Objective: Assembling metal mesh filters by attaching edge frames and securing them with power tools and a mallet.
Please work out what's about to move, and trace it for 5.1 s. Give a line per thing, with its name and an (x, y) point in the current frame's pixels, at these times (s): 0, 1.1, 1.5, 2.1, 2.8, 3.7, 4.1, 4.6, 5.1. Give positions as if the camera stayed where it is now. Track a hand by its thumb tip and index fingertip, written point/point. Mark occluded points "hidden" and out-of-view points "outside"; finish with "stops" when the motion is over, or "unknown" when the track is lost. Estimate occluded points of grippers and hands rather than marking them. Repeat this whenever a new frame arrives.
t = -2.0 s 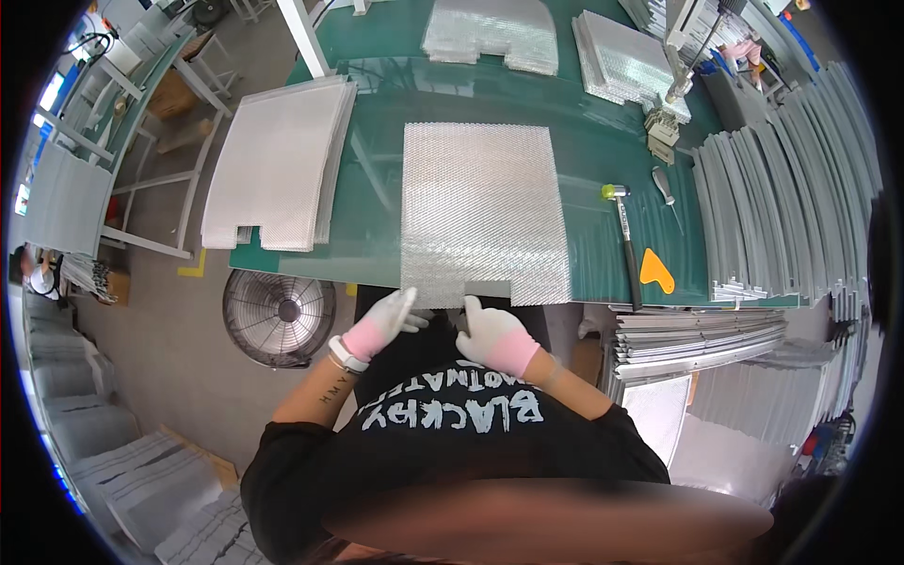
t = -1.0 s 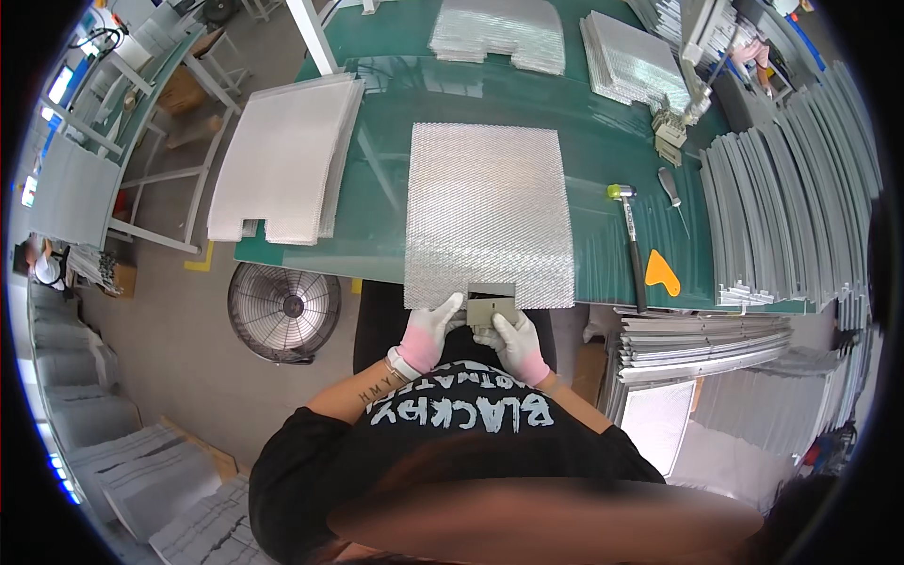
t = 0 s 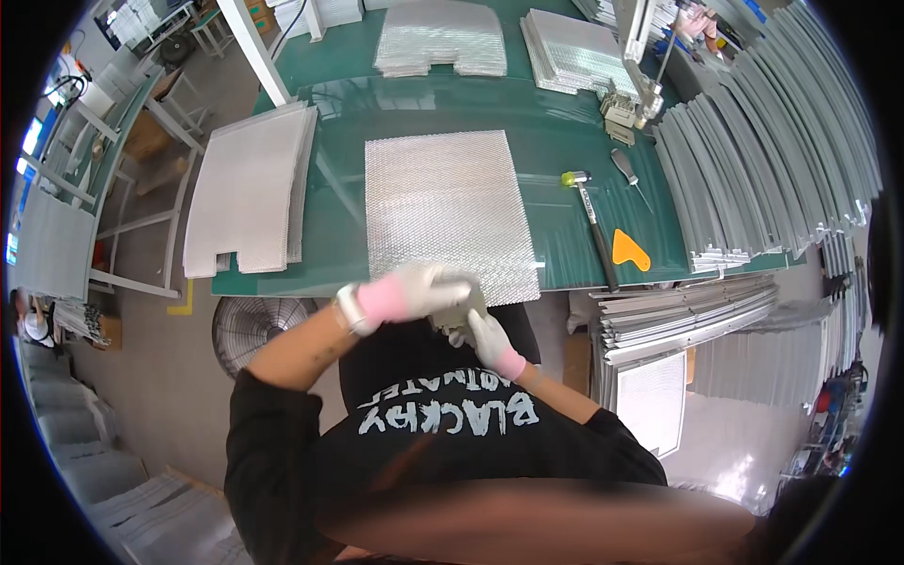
silver notched mesh sheet: (449, 216) (461, 250) (459, 234) (457, 183) (457, 183) (453, 189) (430, 149) (417, 152) (425, 153)
olive-gray plastic latch: (463, 311) (501, 329) (489, 310) (454, 245) (454, 245) (423, 248) (426, 206) (419, 207) (433, 207)
bendable aluminum frame strip: hidden hidden hidden hidden (452, 380) (530, 257) (516, 259) (516, 255) (530, 285)
left hand: (469, 300)/(476, 278) (501, 308)/(512, 271) (487, 281)/(501, 247) (485, 351)/(492, 336) (314, 289)/(358, 306) (482, 265)/(497, 262) (492, 199)/(494, 197) (489, 200)/(495, 198) (349, 218)/(347, 204)
right hand: (468, 311)/(452, 323) (517, 304)/(503, 307) (485, 302)/(478, 306) (540, 326)/(535, 321) (736, 313)/(727, 305) (526, 291)/(534, 255) (521, 281)/(517, 251) (517, 252)/(514, 220) (504, 196)/(503, 194)

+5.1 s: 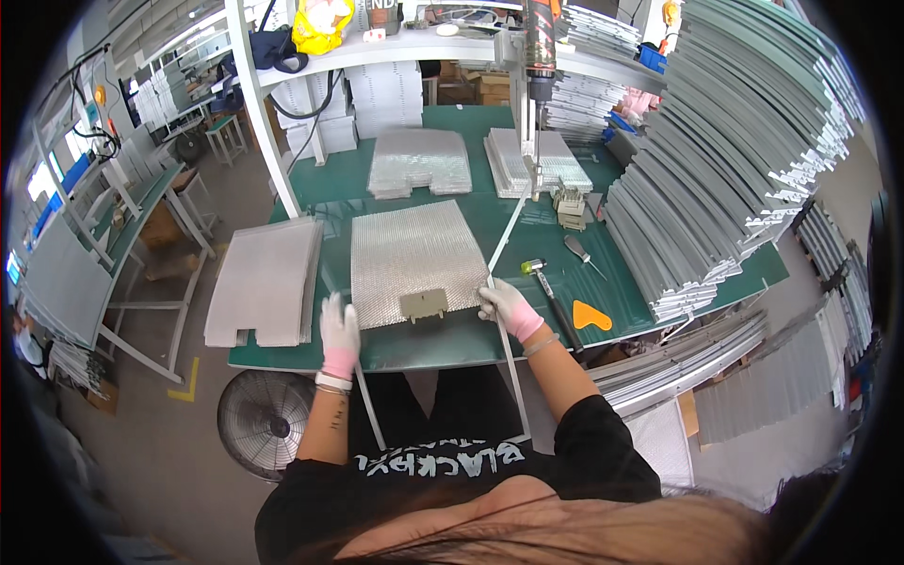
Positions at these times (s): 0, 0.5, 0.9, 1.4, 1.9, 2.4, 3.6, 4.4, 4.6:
silver notched mesh sheet: (417, 261) (422, 221) (374, 196) (415, 124) (440, 111) (435, 184) (432, 283) (427, 379) (431, 390)
olive-gray plastic latch: (424, 304) (426, 298) (382, 316) (416, 238) (426, 237) (421, 279) (424, 329) (416, 319) (420, 327)
bendable aluminum frame strip: (508, 360) (514, 347) (498, 356) (420, 325) (416, 326) (410, 324) (423, 332) (417, 312) (422, 319)
left hand: (356, 309)/(354, 299) (356, 308)/(343, 285) (291, 321)/(293, 302) (334, 244)/(328, 228) (345, 242)/(340, 225) (342, 271)/(343, 246) (355, 309)/(357, 298) (372, 365)/(389, 344) (365, 363)/(385, 345)
right hand: (480, 289)/(480, 289) (492, 288)/(489, 281) (474, 297)/(471, 275) (502, 221)/(517, 235) (510, 227)/(515, 227) (517, 255)/(512, 235) (498, 296)/(497, 283) (543, 386)/(536, 374) (546, 400)/(541, 390)

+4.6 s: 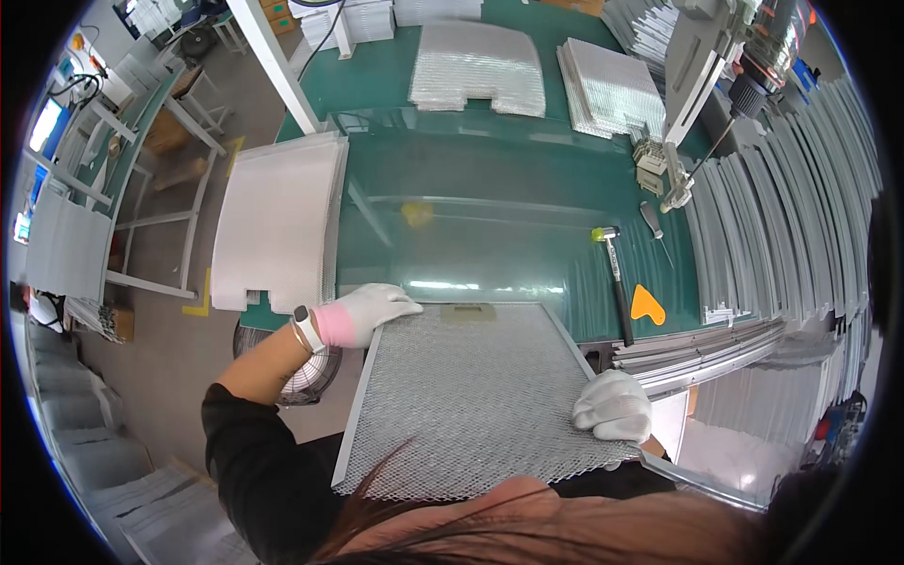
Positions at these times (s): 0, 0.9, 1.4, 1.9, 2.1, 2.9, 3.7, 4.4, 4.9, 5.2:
silver notched mesh sheet: (475, 395) (489, 328) (498, 305) (480, 389) (480, 387) (479, 217) (465, 258) (475, 259) (451, 265) (450, 251)
olive-gray plastic latch: (468, 312) hidden hidden (466, 308) (467, 305) (468, 285) (457, 292) (471, 310) (456, 320) (447, 317)
bendable aluminum frame strip: (470, 302) (704, 324) (700, 292) (467, 298) (468, 296) (468, 294) (457, 298) (470, 317) (452, 326) (448, 324)
left hand: (395, 330)/(419, 310) (343, 326)/(367, 317) (393, 330)/(380, 320) (409, 335)/(430, 314) (406, 326)/(423, 307) (420, 284)/(388, 259) (351, 232)/(344, 213) (359, 228)/(355, 214) (373, 216)/(303, 184) (372, 189)/(317, 163)
right hand: (594, 443)/(592, 433) (623, 308)/(612, 312) (644, 294)/(624, 280) (593, 420)/(596, 393) (595, 419)/(598, 391) (623, 191)/(616, 221) (622, 248)/(610, 232) (622, 238)/(593, 194) (544, 226)/(477, 201) (545, 209)/(476, 178)

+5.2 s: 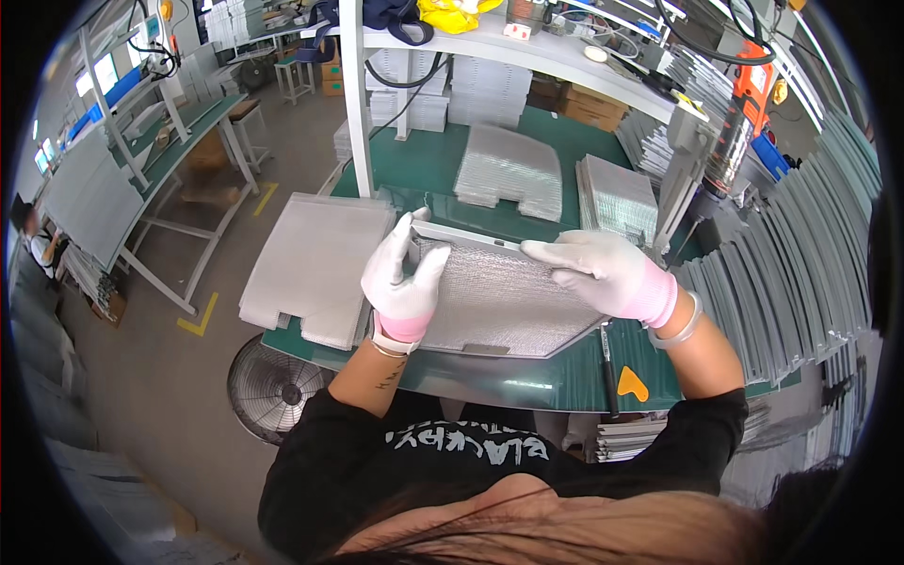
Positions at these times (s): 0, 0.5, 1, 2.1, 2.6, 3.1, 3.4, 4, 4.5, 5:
silver notched mesh sheet: (494, 299) (488, 300) (463, 275) (476, 269) (488, 266) (497, 260) (490, 257) (491, 254) (495, 252) (493, 241)
olive-gray plastic latch: (484, 349) (486, 350) hidden (419, 251) (426, 237) (439, 230) (436, 230) (440, 228) (445, 225) (455, 220)
bendable aluminum frame strip: (484, 355) (486, 355) (448, 250) (492, 239) (498, 232) (514, 228) (510, 226) (511, 224) (514, 221) (497, 201)
yellow-tipped mallet with black handle: (607, 363) (607, 363) (610, 348) (663, 342) (604, 356) (594, 353) stops
orange power screwdriver with gray screw feeder: (720, 144) (720, 144) (720, 144) (720, 144) (720, 144) (710, 153) (733, 177) (711, 175) (698, 173) (645, 188)
left hand: (439, 247)/(407, 216) (412, 253)/(402, 228) (588, 312)/(603, 310) (581, 310)/(567, 293) (605, 323)/(582, 303) (612, 302)/(596, 300) (611, 299)/(593, 297) (609, 299)/(614, 288) (608, 301)/(614, 288) (609, 310)/(604, 305)
right hand: (564, 277)/(524, 247) (571, 286)/(549, 256) (609, 364)/(620, 345) (658, 373)/(671, 331) (607, 365)/(616, 337) (760, 144)/(752, 100) (788, 141)/(776, 125) (766, 145)/(743, 112) (746, 144)/(724, 138) (689, 165)/(633, 130)

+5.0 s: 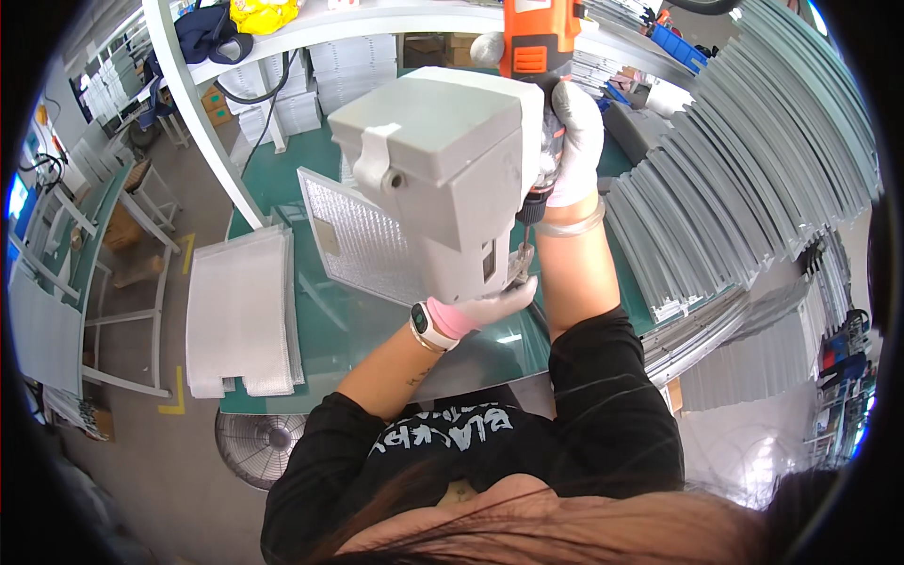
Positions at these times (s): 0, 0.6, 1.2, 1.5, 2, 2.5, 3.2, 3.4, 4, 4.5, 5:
silver notched mesh sheet: (374, 243) (394, 251) (422, 354) (431, 360) (452, 366) (515, 419) (518, 420) stops
olive-gray plastic latch: (326, 236) (336, 234) (392, 291) (405, 299) (453, 311) hidden hidden hidden hidden hidden hidden
bendable aluminum frame strip: (364, 198) (398, 209) (387, 279) (407, 285) (462, 290) (517, 394) (522, 413) (524, 409) (510, 395) (518, 393) (518, 404)
orange power screwdriver with gray screw feeder: (516, 134) (586, 156) (604, 120) (612, 152) (609, 155) (567, 283) (555, 308) (558, 300) (602, 241) (568, 286) (536, 306)
left hand: (530, 273)/(522, 271) (528, 275)/(522, 248) (390, 448)/(387, 444) (408, 322)/(395, 285) (448, 308)/(430, 303) (488, 400)/(485, 381) (496, 416)/(503, 390) (499, 414)/(505, 390) (488, 402)/(493, 383) (493, 394)/(498, 373) (499, 405)/(503, 383)
right hand: (566, 88)/(482, 65) (539, 110)/(488, 95) (651, 25)/(612, 14) (675, 76)/(616, 56) (633, 98)/(609, 89) (632, 233)/(568, 155) (592, 312)/(531, 250) (591, 309)/(522, 241) (660, 170)/(595, 168) (624, 247)/(566, 164) (580, 310)/(521, 242)

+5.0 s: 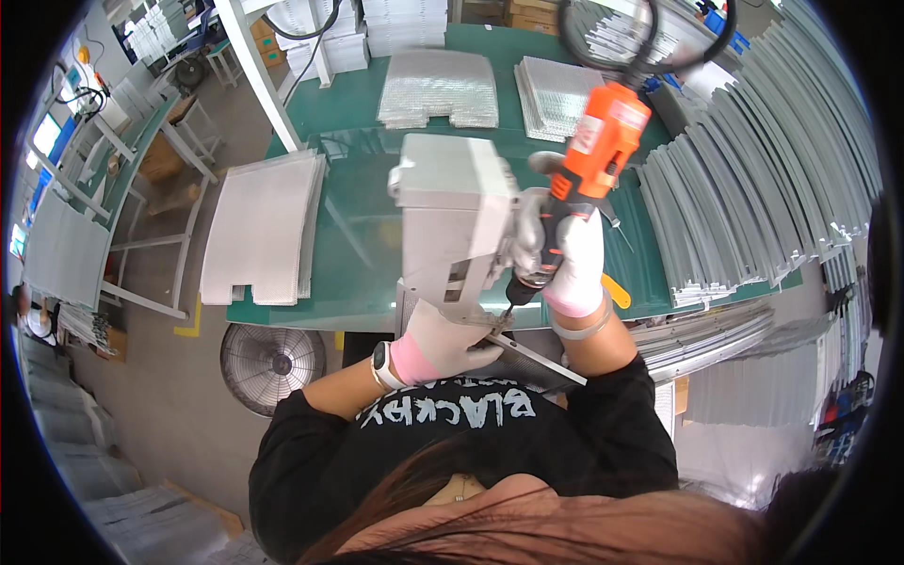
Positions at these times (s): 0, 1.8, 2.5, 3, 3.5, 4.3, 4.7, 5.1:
silver notched mesh sheet: (517, 369) (523, 374) (525, 371) (527, 369) (501, 364) (494, 355) (482, 343) (471, 330)
olive-gray plastic latch: hidden hidden hidden hidden (497, 338) (502, 330) (499, 310) (493, 272)
bendable aluminum frame strip: (516, 347) (524, 356) (427, 291) (523, 346) (506, 327) (508, 317) (502, 295) (493, 254)
orange power screwdriver with gray screw feeder: (537, 219) (582, 223) (585, 246) (587, 200) (656, 91) (656, 54) (611, 51) (611, 51)
left hand: (495, 345)/(503, 321) (503, 354)/(520, 333) (508, 359)/(519, 329) (502, 348)/(509, 319) (484, 316)/(497, 304) (485, 321)/(485, 318) (485, 299)/(481, 289) (483, 263)/(480, 250)
right hand: (577, 218)/(531, 156) (630, 219)/(568, 154) (627, 239)/(543, 193) (655, 179)/(561, 113) (712, 45)/(694, 23) (684, 9)/outside (589, 179)/(580, 153) (519, 269)/(515, 253)

